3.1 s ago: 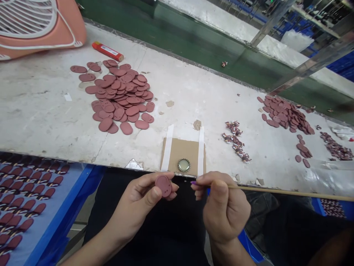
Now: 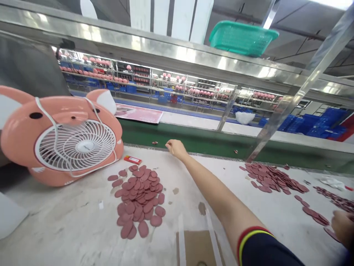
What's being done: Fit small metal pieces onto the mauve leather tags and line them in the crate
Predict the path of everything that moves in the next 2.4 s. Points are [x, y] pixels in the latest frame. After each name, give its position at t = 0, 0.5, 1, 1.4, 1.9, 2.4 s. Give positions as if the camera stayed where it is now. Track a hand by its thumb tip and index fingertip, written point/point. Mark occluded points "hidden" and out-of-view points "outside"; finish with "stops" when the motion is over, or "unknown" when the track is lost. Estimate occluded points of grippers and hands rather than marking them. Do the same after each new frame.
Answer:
wooden stick with purple tip: hidden hidden [254, 254] outside outside outside
small metal piece: [155, 143] [159, 143] [213, 238] outside outside outside
right hand: [165, 145]/[167, 143] [154, 139]/[157, 138] [207, 226]/[202, 217] outside outside outside

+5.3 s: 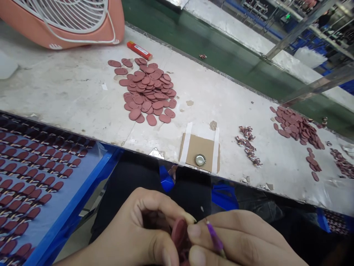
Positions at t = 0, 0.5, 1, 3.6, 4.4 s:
wooden stick with purple tip: hidden [213, 221] [191, 195] [165, 174] [217, 194]
mauve oval leather tag: [179, 233] [165, 232] [165, 188] [12, 247] hidden
small metal piece: [187, 248] [179, 245] [163, 206] hidden hidden
left hand: outside/[188, 225] outside/[185, 220] [152, 217]/[142, 187] [14, 247]/[12, 245] [138, 121]/[143, 125]

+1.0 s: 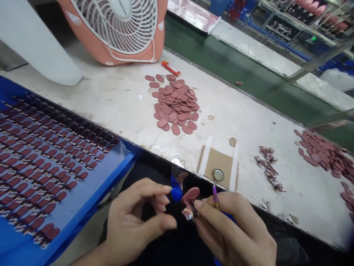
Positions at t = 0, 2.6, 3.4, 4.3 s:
wooden stick with purple tip: [217, 207] [188, 182] [242, 212] [304, 211]
mauve oval leather tag: [191, 195] [42, 222] hidden hidden
mauve oval leather tag: hidden hidden [169, 132] [208, 195]
left hand: [180, 220]/[173, 190] [44, 222]/[42, 221] [170, 129]/[171, 133] [208, 192]/[211, 193]
right hand: [203, 210]/[197, 205] [174, 193]/[170, 186] [224, 186]/[224, 182] [249, 185]/[236, 179]

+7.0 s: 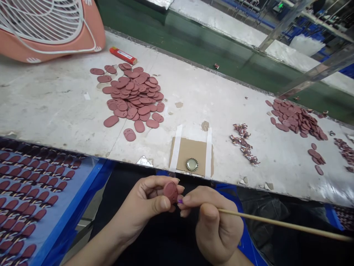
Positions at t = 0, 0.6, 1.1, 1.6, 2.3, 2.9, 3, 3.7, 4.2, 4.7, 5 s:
wooden stick with purple tip: [265, 220] [267, 218] [252, 230] [252, 232] [229, 191] [262, 214] [261, 215] [252, 228] [240, 230] [249, 212] [255, 217]
mauve oval leather tag: [170, 192] [170, 189] [170, 191] [168, 191] [167, 187] [168, 187] [167, 187] [166, 187] stops
left hand: [172, 200]/[175, 182] [171, 196]/[174, 180] [171, 198]/[174, 181] [170, 198]/[173, 180] [170, 193]/[170, 178] [167, 194]/[171, 178] [167, 194]/[171, 178] [169, 194]/[171, 178] [168, 192]/[169, 177] [167, 194]/[167, 178] [167, 191]/[168, 177]
right hand: [206, 207]/[185, 204] [216, 203]/[193, 199] [206, 214]/[186, 204] [207, 220]/[184, 206] [212, 185]/[192, 189] [208, 196]/[190, 191] [209, 198]/[189, 190] [208, 208]/[186, 196] [196, 213]/[179, 199] [208, 201]/[187, 196] [210, 202]/[189, 194]

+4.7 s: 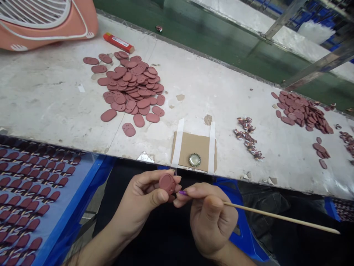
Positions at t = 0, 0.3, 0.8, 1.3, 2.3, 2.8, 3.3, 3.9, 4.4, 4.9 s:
wooden stick with purple tip: [260, 212] [267, 217] [276, 207] [270, 180] [329, 182] [273, 72] [249, 24] hidden hidden hidden
mauve oval leather tag: [167, 184] [166, 183] [167, 180] [167, 177] [163, 180] [151, 173] [135, 163] [151, 230] [155, 223] [156, 214]
small metal piece: [159, 29] [159, 29] [159, 29] [159, 29] [159, 29] [211, 37] [219, 5] [175, 209] [170, 213] [169, 203]
left hand: [170, 191]/[169, 175] [170, 188]/[171, 174] [169, 183]/[170, 170] [167, 178]/[173, 168] [163, 177]/[167, 169] unknown
right hand: [214, 199]/[191, 194] [216, 200]/[193, 192] [222, 181]/[201, 177] [214, 163]/[202, 163] [264, 148]/[245, 138] [213, 30]/[218, 30] [213, 21]/[212, 21] unknown

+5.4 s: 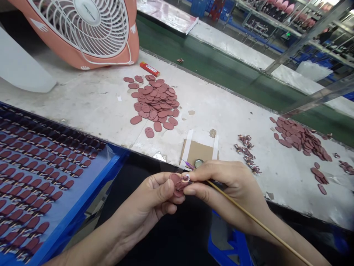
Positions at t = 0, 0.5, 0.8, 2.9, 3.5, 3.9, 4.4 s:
wooden stick with purple tip: [246, 213] [247, 209] [243, 209] [194, 166] [205, 196] [213, 201] [219, 209]
mauve oval leather tag: [176, 184] [176, 182] [176, 181] [166, 182] [162, 183] [158, 183] [160, 186]
small metal piece: [184, 180] [185, 178] [183, 178] [169, 186] [160, 176] [154, 179] [153, 183]
left hand: [177, 180]/[182, 185] [177, 177]/[181, 182] [176, 175]/[181, 179] [167, 184]/[173, 178] [157, 175]/[169, 181] [153, 174]/[166, 184] [158, 180]/[166, 186]
right hand: [184, 186]/[184, 186] [187, 183]/[183, 184] [186, 184]/[185, 184] [184, 198]/[182, 164] [172, 183]/[164, 174] [172, 180]/[166, 176] [166, 184]/[161, 181]

